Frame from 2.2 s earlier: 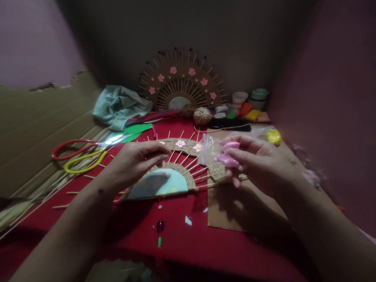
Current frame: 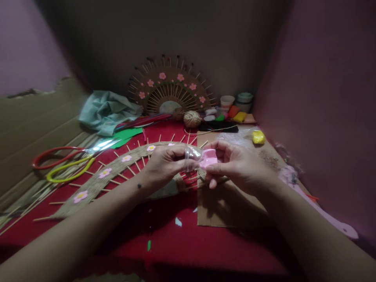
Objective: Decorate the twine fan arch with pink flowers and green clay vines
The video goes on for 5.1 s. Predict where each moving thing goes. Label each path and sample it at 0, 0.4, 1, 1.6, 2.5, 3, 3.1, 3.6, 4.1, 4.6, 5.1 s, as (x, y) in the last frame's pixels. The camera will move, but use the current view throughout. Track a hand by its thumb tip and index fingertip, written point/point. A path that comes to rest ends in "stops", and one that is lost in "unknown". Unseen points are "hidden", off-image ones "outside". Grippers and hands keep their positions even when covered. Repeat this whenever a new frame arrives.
clear plastic bag of pink clay: (204, 158) (205, 161) (205, 162) (211, 157) (215, 151) (233, 129) (234, 121) (230, 132) stops
tiny pink clay ball: hidden hidden hidden (181, 148) (177, 147) (172, 147) (172, 145) (166, 144) (166, 143) (163, 136) (163, 140)
left hand: (200, 164)/(200, 164) (203, 169)/(207, 167) (195, 167)/(198, 167) (185, 151)/(185, 154) (180, 146)/(183, 148) (175, 149)/(177, 143) (174, 149)/(179, 140) (170, 144)/(171, 143) (170, 146)/(176, 143) (169, 140)/(174, 137) (170, 141)/(173, 143)
right hand: (203, 168)/(205, 154) (201, 168)/(203, 156) (203, 170)/(207, 160) (200, 165)/(213, 157) (206, 158)/(215, 151) (224, 137)/(234, 130) (225, 130)/(237, 123) (226, 139)/(233, 131) (224, 139)/(230, 132) (226, 139)/(233, 131) (226, 139)/(233, 131)

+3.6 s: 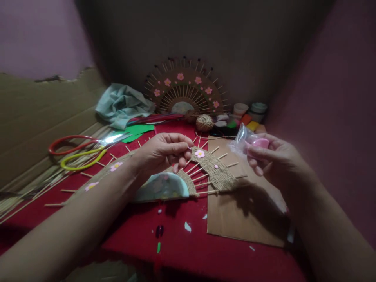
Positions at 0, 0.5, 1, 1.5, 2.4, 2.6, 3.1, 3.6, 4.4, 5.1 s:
clear plastic bag of pink clay: (251, 143) (251, 142) (252, 142) (254, 142) (251, 145) (251, 144) (249, 145) (234, 158) (230, 161) (228, 163)
tiny pink clay ball: (189, 147) (189, 147) (187, 140) (188, 143) (184, 167) (182, 169) (178, 175) (174, 181) stops
left hand: (191, 147)/(191, 146) (190, 149)/(197, 147) (190, 144)/(195, 140) (192, 145)/(194, 147) (186, 171)/(186, 170) (182, 180)/(182, 181) (172, 183)/(176, 189) (188, 160)/(194, 158) (214, 165)/(215, 161) (215, 163)/(222, 163)
right hand: (247, 150)/(253, 142) (245, 149)/(249, 142) (248, 149)/(253, 142) (248, 149)/(254, 142) (245, 152)/(252, 143) (245, 152)/(251, 143) (242, 151)/(250, 144) (231, 161)/(231, 156) (229, 159)/(224, 158) (227, 162)/(216, 149)

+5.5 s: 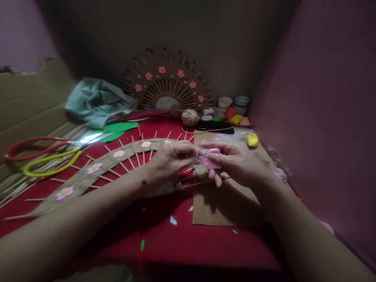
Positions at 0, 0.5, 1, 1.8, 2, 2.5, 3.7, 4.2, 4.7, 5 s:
clear plastic bag of pink clay: (207, 157) (207, 159) (206, 161) (214, 153) (214, 153) (214, 153) (217, 146) stops
tiny pink clay ball: hidden hidden hidden (175, 138) (176, 139) (175, 140) (170, 138) (166, 140) (172, 135) (171, 134)
left hand: (199, 157)/(204, 158) (206, 166)/(209, 166) (199, 166)/(199, 170) (176, 138)/(180, 137) (177, 137)/(174, 138) (175, 141)/(172, 137) (170, 137)/(174, 136) (168, 132)/(177, 136) (172, 134)/(178, 135) (170, 135)/(179, 132)
right hand: (205, 155)/(194, 144) (202, 158)/(193, 145) (201, 170)/(194, 152) (207, 157)/(209, 145) (207, 157)/(209, 146) (206, 158)/(207, 147) (211, 152)/(213, 141) stops

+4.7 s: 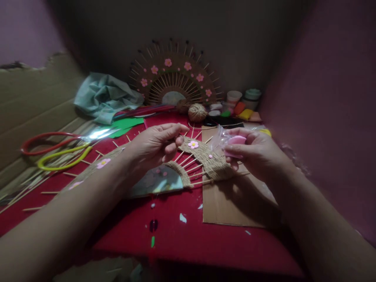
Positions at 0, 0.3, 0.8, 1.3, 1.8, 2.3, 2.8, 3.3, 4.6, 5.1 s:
clear plastic bag of pink clay: (230, 141) (230, 141) (230, 141) (230, 141) (230, 141) (232, 141) (231, 142) (230, 142) (223, 152) (221, 155)
tiny pink clay ball: (181, 129) (179, 129) (177, 124) (180, 124) (179, 130) (163, 155) (151, 174) (148, 177) hidden hidden
left hand: (180, 128)/(187, 130) (178, 130)/(188, 126) (175, 125)/(180, 128) (180, 126)/(182, 129) (180, 134)/(188, 133) (155, 182)/(151, 177) (153, 185)/(156, 178) (146, 173)/(150, 172) (203, 153)/(204, 150) (208, 155)/(210, 154)
right hand: (223, 148)/(224, 136) (223, 148)/(224, 136) (222, 149)/(224, 137) (223, 148)/(224, 137) (223, 149)/(224, 137) (224, 148)/(226, 136) (224, 149)/(226, 137) (223, 150)/(225, 138) (219, 148)/(209, 142) (217, 152)/(207, 145)

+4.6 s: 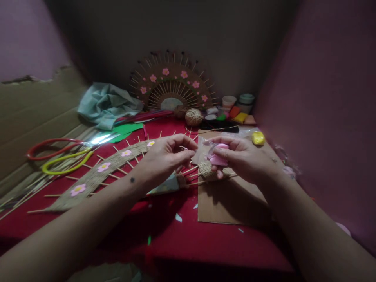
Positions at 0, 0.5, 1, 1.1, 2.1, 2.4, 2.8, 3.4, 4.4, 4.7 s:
clear plastic bag of pink clay: (214, 154) (213, 156) (209, 155) (210, 156) (208, 158) (208, 158) (208, 159) (206, 159) (210, 155) (216, 147)
left hand: (196, 155)/(198, 152) (200, 156)/(203, 156) (200, 160)/(202, 160) (201, 160)/(200, 164) (202, 163)/(204, 167) (201, 168)/(209, 161) (199, 166)/(208, 163) (201, 170)/(206, 168) (198, 163)/(201, 165) (182, 139)/(183, 136)
right hand: (210, 150)/(202, 144) (209, 154)/(200, 148) (207, 167)/(199, 147) (207, 168)/(198, 147) (207, 170)/(196, 149) (207, 168)/(197, 148) (206, 170)/(198, 152) (202, 169)/(198, 151) (205, 164)/(204, 152) (210, 155)/(215, 143)

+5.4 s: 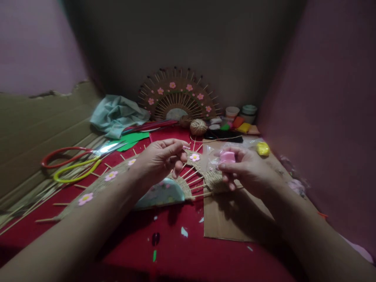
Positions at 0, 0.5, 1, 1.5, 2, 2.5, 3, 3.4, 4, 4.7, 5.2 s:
clear plastic bag of pink clay: (222, 159) (231, 146) (252, 132) (249, 134) (248, 134) (248, 135) (249, 133) (249, 135) (248, 134) (274, 132) (254, 125)
tiny pink clay ball: (186, 147) (182, 148) (189, 152) (188, 150) (189, 154) (182, 146) (171, 153) (166, 175) hidden hidden hidden
left hand: (188, 144)/(187, 148) (187, 145)/(180, 149) (193, 153)/(194, 154) (189, 153)/(193, 149) (192, 154)/(195, 154) (187, 146)/(190, 149) (171, 155)/(173, 153) (164, 180)/(168, 183) (159, 191)/(162, 186) (176, 194)/(179, 199) (176, 195)/(183, 201)
right hand: (215, 167)/(220, 155) (227, 156)/(230, 146) (246, 143)/(255, 140) (241, 144)/(248, 136) (241, 144)/(245, 136) (241, 144)/(247, 138) (242, 145)/(248, 139) (242, 145)/(247, 137) (242, 145)/(247, 136) (263, 132)/(279, 125) (249, 117)/(249, 119)

